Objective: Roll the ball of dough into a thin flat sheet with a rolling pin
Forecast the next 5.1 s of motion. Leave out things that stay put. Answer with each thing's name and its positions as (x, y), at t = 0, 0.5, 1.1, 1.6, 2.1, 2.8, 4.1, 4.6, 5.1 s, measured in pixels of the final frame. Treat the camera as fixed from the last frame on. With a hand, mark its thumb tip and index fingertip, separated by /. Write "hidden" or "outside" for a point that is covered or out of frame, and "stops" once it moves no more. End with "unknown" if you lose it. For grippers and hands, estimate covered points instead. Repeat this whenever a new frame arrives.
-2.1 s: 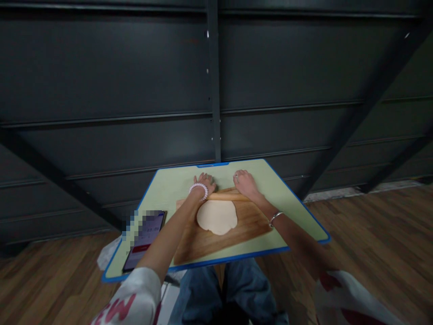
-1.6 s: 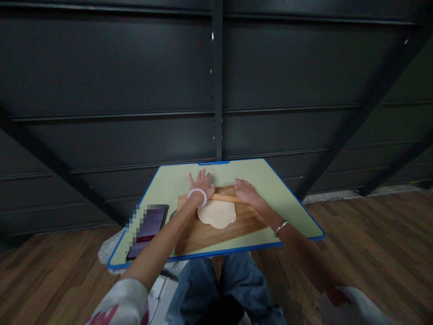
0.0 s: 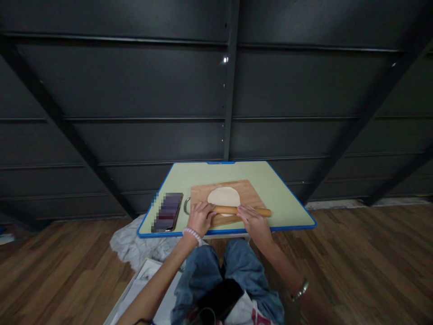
wooden rolling pin: (233, 210) (233, 205) (230, 193) (230, 195) (229, 203) (229, 200) (228, 196) (230, 202) (231, 207)
left hand: (214, 211)/(216, 208) (222, 206)/(218, 195) (228, 186)/(222, 181) (222, 184)/(221, 179) (217, 194)/(218, 187) (221, 203)/(220, 190) (224, 193)/(219, 187) (217, 203)/(220, 196) (216, 230)/(224, 212)
right hand: (241, 215)/(234, 210) (242, 204)/(237, 197) (234, 178)/(237, 176) (241, 187)/(239, 183) (241, 209)/(243, 197) (239, 200)/(238, 191) (240, 187)/(235, 182) (245, 206)/(240, 198) (237, 194)/(232, 188)

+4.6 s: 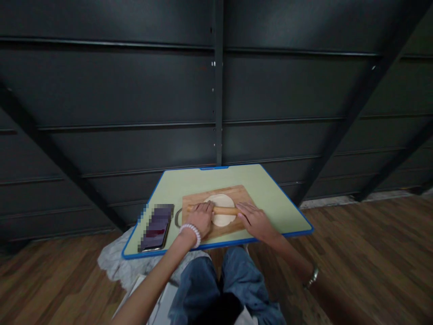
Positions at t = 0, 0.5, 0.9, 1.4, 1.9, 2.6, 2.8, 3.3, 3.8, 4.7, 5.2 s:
wooden rolling pin: (225, 210) (225, 216) (220, 211) (215, 204) (216, 207) (225, 218) (228, 219) (227, 212) (224, 203) (223, 200) (224, 205)
left hand: (210, 213)/(214, 204) (210, 242)/(218, 221) (215, 218)/(207, 205) (201, 206)/(195, 197) (202, 210)/(197, 201) (217, 229)/(213, 213) (220, 235)/(219, 217) (219, 209)/(213, 198) (216, 195)/(213, 189) (217, 191)/(214, 186) (215, 199)/(212, 190)
right hand: (240, 214)/(235, 206) (231, 201)/(226, 195) (214, 208)/(204, 202) (199, 196)/(195, 192) (204, 197)/(199, 192) (224, 214)/(215, 203) (228, 220)/(221, 208) (227, 209)/(226, 197) (220, 193)/(218, 188) (217, 188)/(217, 190) (221, 198)/(219, 191)

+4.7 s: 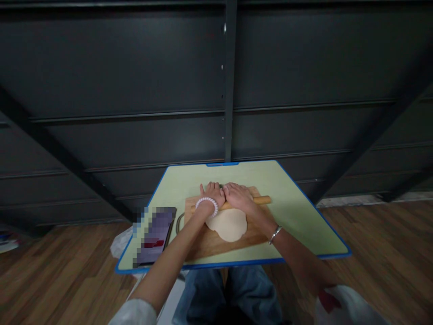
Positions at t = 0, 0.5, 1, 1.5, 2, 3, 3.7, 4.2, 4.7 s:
wooden rolling pin: (231, 204) (233, 211) (237, 224) (234, 218) (230, 204) (227, 193) (227, 195) (229, 199) (229, 204)
left hand: (225, 194)/(221, 187) (223, 204)/(220, 192) (230, 233)/(225, 212) (227, 214)/(221, 201) (226, 194)/(221, 188) (224, 175)/(218, 176) (219, 179)/(215, 174) (219, 185)/(215, 180) (220, 194)/(216, 187)
right hand: (225, 190)/(225, 191) (230, 203)/(227, 194) (235, 233)/(229, 213) (230, 218)/(226, 204) (225, 192)/(223, 191) (223, 174)/(224, 176) (224, 176)/(225, 179) (223, 187)/(222, 188) (222, 195)/(221, 188)

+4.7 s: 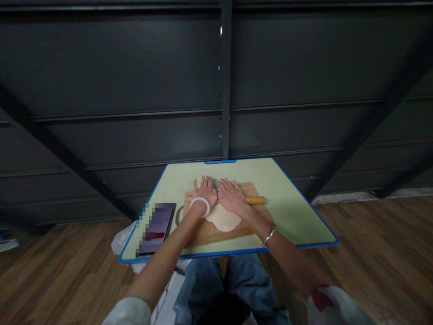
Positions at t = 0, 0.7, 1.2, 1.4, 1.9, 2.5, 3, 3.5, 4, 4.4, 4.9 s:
wooden rolling pin: (227, 200) (226, 199) (224, 191) (224, 189) (223, 187) (223, 193) (222, 189) (221, 184) (220, 191) (221, 197) (222, 196)
left hand: (217, 190)/(214, 184) (216, 190)/(213, 184) (213, 178)/(213, 178) (211, 176)/(210, 179) (210, 174)/(209, 175) (209, 198)/(213, 193) (215, 193)/(217, 189) (214, 185)/(212, 185) (212, 194)/(207, 189) (208, 182)/(205, 183) (211, 180)/(208, 182)
right hand: (220, 190)/(219, 184) (218, 189)/(217, 185) (219, 176)/(222, 177) (220, 176)/(222, 176) (222, 171)/(223, 173) (232, 193)/(226, 189) (225, 193)/(223, 188) (223, 184)/(222, 183) (221, 190)/(218, 189) (220, 188)/(221, 190) (219, 185)/(218, 185)

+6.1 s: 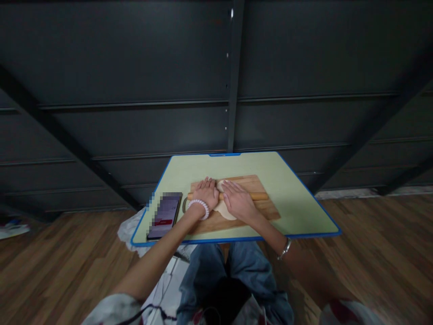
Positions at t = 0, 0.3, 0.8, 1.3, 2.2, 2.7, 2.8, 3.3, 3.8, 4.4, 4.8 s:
wooden rolling pin: (227, 196) (227, 198) (228, 203) (228, 203) (228, 199) (228, 207) (228, 208) (227, 217) (227, 218) (236, 211) (239, 206)
left hand: (215, 190)/(213, 182) (216, 193)/(212, 185) (217, 207)/(212, 194) (216, 202)/(212, 192) (215, 185)/(214, 177) (213, 196)/(214, 183) (213, 197)/(213, 184) (209, 209)/(212, 197) (215, 219)/(211, 211) (233, 215)/(231, 194) (235, 200)/(234, 185)
right hand: (224, 195)/(221, 185) (225, 201)/(220, 189) (232, 216)/(222, 202) (234, 193)/(227, 186) (232, 192)/(230, 182) (232, 208)/(232, 195) (231, 213)/(231, 197) (234, 236)/(225, 215) (241, 226)/(238, 216) (252, 221)/(245, 208) (248, 211)/(247, 196)

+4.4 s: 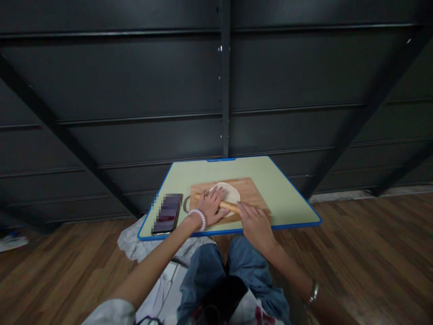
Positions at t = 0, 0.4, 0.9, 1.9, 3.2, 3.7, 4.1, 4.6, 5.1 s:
wooden rolling pin: (231, 207) (234, 203) (234, 196) (234, 188) (235, 198) (235, 203) (230, 202) (228, 197) (221, 189)
left hand: (228, 211)/(226, 193) (230, 198)/(229, 185) (234, 186)/(235, 186) (234, 173)/(228, 180) (230, 189)/(229, 177) (229, 206)/(224, 190) (224, 211)/(220, 198) (227, 197)/(215, 185) (220, 182)/(209, 177)
right hand: (244, 215)/(238, 204) (240, 206)/(240, 194) (242, 190)/(241, 186) (242, 174)/(244, 176) (243, 206)/(243, 194) (248, 223)/(239, 207) (241, 200)/(235, 194) (218, 196)/(213, 187) (208, 181)/(205, 177)

